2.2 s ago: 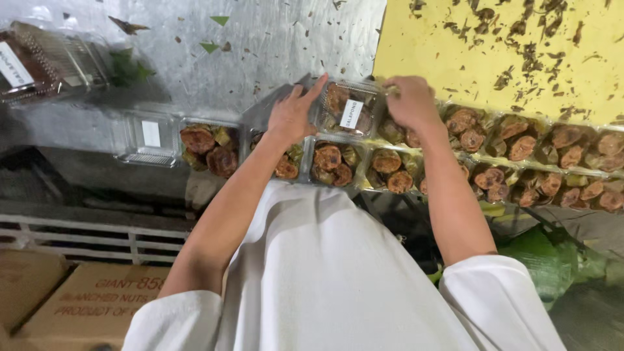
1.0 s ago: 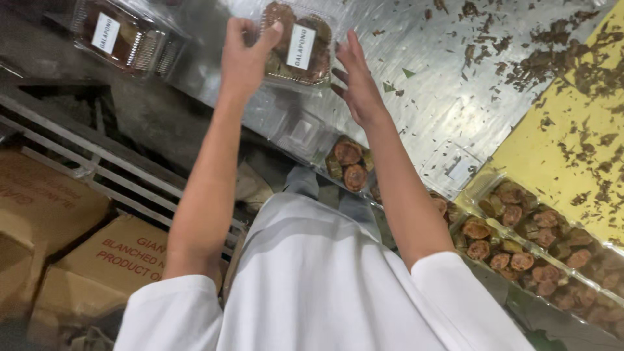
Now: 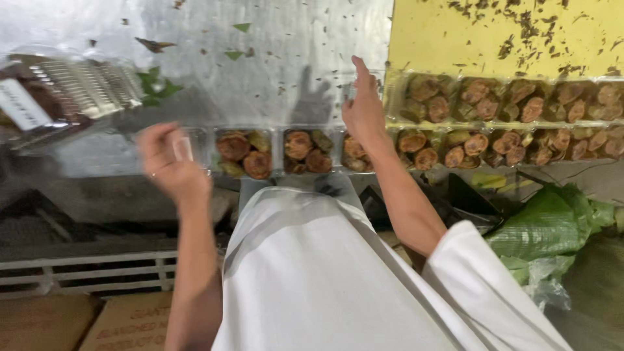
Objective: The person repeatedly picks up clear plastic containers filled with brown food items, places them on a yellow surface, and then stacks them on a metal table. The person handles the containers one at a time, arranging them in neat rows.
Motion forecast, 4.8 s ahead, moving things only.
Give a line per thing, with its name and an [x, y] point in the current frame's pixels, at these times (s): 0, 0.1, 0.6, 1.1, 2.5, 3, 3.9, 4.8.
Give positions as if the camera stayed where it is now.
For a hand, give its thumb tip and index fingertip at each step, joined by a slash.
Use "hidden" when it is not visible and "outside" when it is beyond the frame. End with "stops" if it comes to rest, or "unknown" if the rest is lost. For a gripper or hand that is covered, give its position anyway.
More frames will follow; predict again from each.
clear labeled clamshell of brown cakes: [426, 99] [432, 100] [416, 97] [416, 97] [312, 78] [312, 78] hidden hidden
clear labeled clamshell of brown cakes: [478, 100] [478, 100] [478, 100] [478, 100] [465, 96] [450, 95] [332, 78] [284, 78]
clear labeled clamshell of brown cakes: [525, 101] [525, 101] [525, 101] [525, 101] [525, 101] [525, 101] [534, 97] [508, 96]
left hand: [177, 134]/[177, 131] [286, 116]/[277, 104] [382, 124]/[393, 68] [405, 124]/[379, 67] [432, 120]/[445, 71] [420, 125]/[429, 69] [322, 71]/[296, 56] [461, 113]/[464, 68]
right hand: [353, 103]/[359, 57] [400, 102]/[401, 62] [430, 130]/[441, 75] [442, 71]/[443, 70] [486, 117]/[493, 79] [479, 95]/[476, 72] [443, 94]/[455, 71] [528, 115]/[529, 75]

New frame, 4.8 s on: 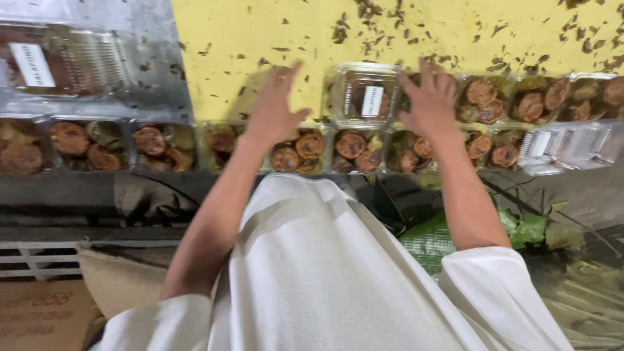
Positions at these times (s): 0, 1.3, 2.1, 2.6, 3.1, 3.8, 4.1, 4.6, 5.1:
clear labeled clamshell of brown cakes: [368, 95] [344, 97] [231, 76] stops
clear labeled clamshell of brown cakes: [421, 96] [421, 96] [432, 98] [416, 100] [416, 98] [420, 97] [418, 95] [415, 100] [332, 79]
left hand: [306, 112]/[293, 59] [337, 106]/[319, 76] [294, 86]/[279, 72] [381, 125]/[391, 70] [406, 122]/[382, 66] [407, 111]/[386, 78] [403, 111]/[386, 77] [394, 97]/[380, 84] [320, 60]/[296, 38]
right hand: [404, 117]/[400, 70] [391, 73]/[393, 74] [389, 108]/[394, 82] [438, 130]/[447, 85] [449, 75]/[450, 73] [458, 70]/[457, 71] [459, 73]/[456, 64] [462, 76]/[456, 79] [438, 101]/[442, 91]

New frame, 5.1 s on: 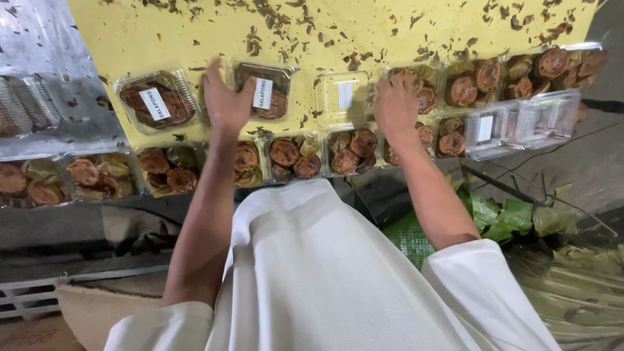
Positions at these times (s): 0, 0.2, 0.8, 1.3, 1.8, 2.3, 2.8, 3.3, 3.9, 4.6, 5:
clear labeled clamshell of brown cakes: [414, 90] [412, 89] [404, 87] [389, 89] [389, 83] [388, 83] [379, 91] [383, 91] [382, 94] [276, 97] [247, 96]
clear labeled clamshell of brown cakes: [473, 83] [473, 83] [473, 83] [473, 83] [473, 83] [473, 83] [473, 83] [473, 83] [473, 83] [449, 83] [443, 83]
empty open clear clamshell containers: [522, 125] [522, 125] [522, 125] [522, 125] [522, 125] [522, 125] [522, 102] outside hidden hidden hidden
left hand: [249, 75]/[221, 57] [315, 105]/[301, 83] [321, 102]/[311, 93] [322, 89]/[307, 77] [381, 125]/[398, 100] [387, 114]/[396, 68] [386, 116]/[395, 65] [349, 122]/[352, 66] [368, 125]/[340, 68] [264, 100]/[249, 96] [222, 94]/[201, 78]
right hand: [380, 99]/[382, 88] [387, 100]/[387, 96] [395, 74]/[392, 61] outside outside [612, 171]/[612, 178] [522, 126]/[536, 123] [417, 79]/[423, 45] [414, 76]/[411, 62] [361, 85]/[382, 67] [440, 95]/[447, 58]

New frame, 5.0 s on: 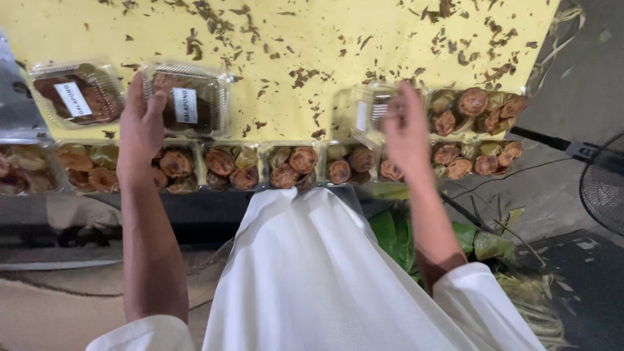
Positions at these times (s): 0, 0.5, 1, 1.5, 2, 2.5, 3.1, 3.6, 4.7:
clear labeled clamshell of brown cakes: [390, 109] [387, 107] [379, 108] [385, 112] [290, 112] stops
clear labeled clamshell of brown cakes: [458, 110] [458, 110] [458, 110] [458, 110] [455, 111] [470, 111] [454, 113] [451, 111] [434, 111]
round brown cake: [473, 101] [473, 101] [473, 101] [473, 101] [473, 101] [473, 101] [468, 90] [465, 81] hidden
left hand: [159, 94]/[138, 74] [364, 137]/[364, 82] [341, 131]/[358, 80] [380, 118]/[360, 83] [295, 93]/[272, 81] [354, 116]/[349, 92] [417, 141]/[427, 86] [407, 145]/[398, 84] [420, 138]/[419, 84]
right hand: [390, 119]/[398, 84] [417, 110]/[411, 74] [398, 137]/[407, 75] [420, 81]/[419, 82] [361, 113]/[378, 74] [411, 131]/[414, 89] [468, 95]/[465, 70] [473, 80]/[474, 65] [434, 115]/[432, 93]

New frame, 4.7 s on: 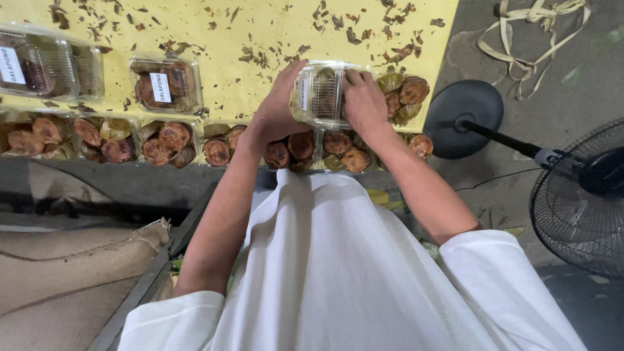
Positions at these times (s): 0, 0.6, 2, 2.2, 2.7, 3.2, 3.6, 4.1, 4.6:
clear labeled clamshell of brown cakes: [327, 95] [340, 95] [258, 84] [252, 91] [240, 85] [240, 85] [240, 85] hidden hidden
clear labeled clamshell of brown cakes: [403, 98] [403, 98] [402, 100] [401, 101] [385, 95] [379, 97] [336, 84] [263, 79] [175, 86]
left hand: [315, 125]/[304, 63] [329, 122]/[339, 65] [248, 87]/[239, 77] [243, 84]/[220, 71] [356, 111]/[370, 56] [351, 107]/[370, 55] [313, 121]/[312, 66] [246, 64]/[233, 52] [119, 65]/[141, 54]
right hand: [347, 103]/[345, 79] [374, 117]/[364, 64] [318, 95]/[339, 77] [311, 100]/[321, 69] [413, 120]/[422, 93] [407, 116]/[413, 96] [354, 84]/[369, 64] [277, 69]/[301, 44] [198, 56]/[207, 37]

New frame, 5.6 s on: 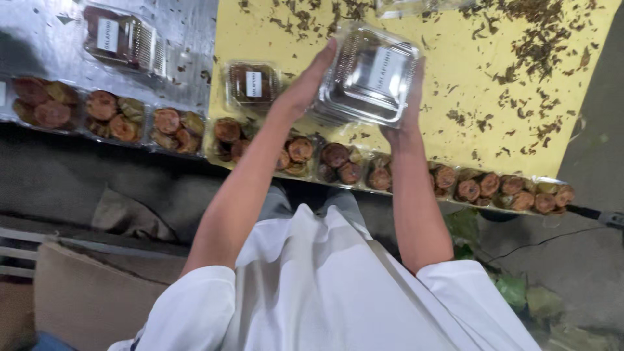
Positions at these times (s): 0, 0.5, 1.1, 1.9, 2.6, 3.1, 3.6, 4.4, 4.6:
clear labeled clamshell of brown cakes: [371, 74] [376, 87] [374, 93] [376, 102] [376, 104] [376, 87] [411, 78] outside outside
left hand: [332, 44]/[331, 42] [327, 67]/[322, 61] [323, 77]/[324, 71] [304, 116]/[315, 113] [328, 124]/[309, 114] [325, 92]/[305, 82] [317, 80]/[303, 74] outside outside
right hand: [425, 61]/[388, 52] [433, 88]/[394, 77] [384, 103]/[371, 91] [387, 58]/[366, 58] [375, 54]/[356, 56] [382, 77]/[365, 75] [381, 85]/[367, 84] outside outside

